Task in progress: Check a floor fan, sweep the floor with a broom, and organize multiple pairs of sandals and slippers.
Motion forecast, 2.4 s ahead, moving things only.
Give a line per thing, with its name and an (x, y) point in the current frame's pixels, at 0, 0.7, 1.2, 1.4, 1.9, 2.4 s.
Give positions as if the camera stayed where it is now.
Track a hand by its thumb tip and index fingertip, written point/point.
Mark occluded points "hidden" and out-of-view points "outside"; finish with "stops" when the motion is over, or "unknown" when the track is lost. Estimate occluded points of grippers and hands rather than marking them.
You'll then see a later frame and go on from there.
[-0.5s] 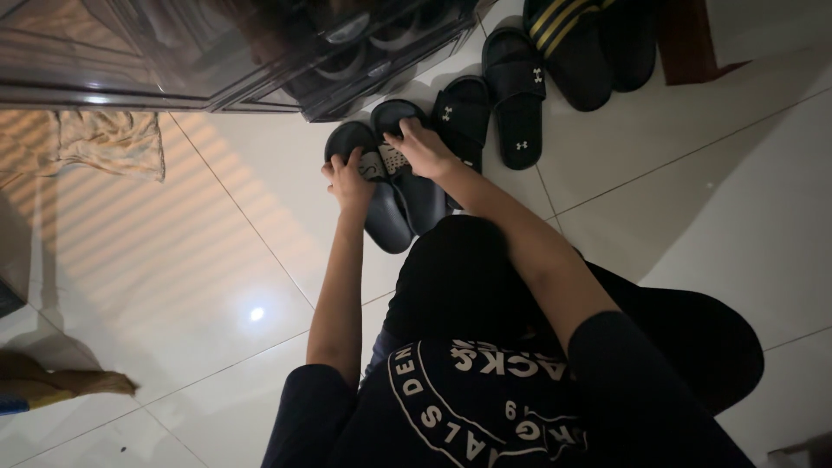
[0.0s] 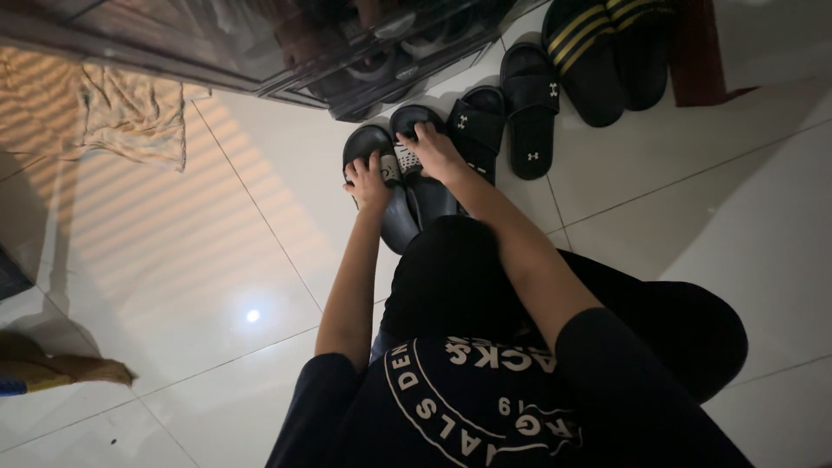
black slide sandal with grey patterned strap: (385, 191) (368, 194) stops
left hand: (389, 186)/(376, 149) (527, 100)/(510, 34) (564, 146)/(552, 100) (552, 168)/(538, 130) (541, 314)/(511, 276) unknown
right hand: (424, 171)/(396, 132) (527, 112)/(565, 45) (566, 158)/(598, 107) (562, 179)/(594, 129) (558, 312)/(633, 252) unknown

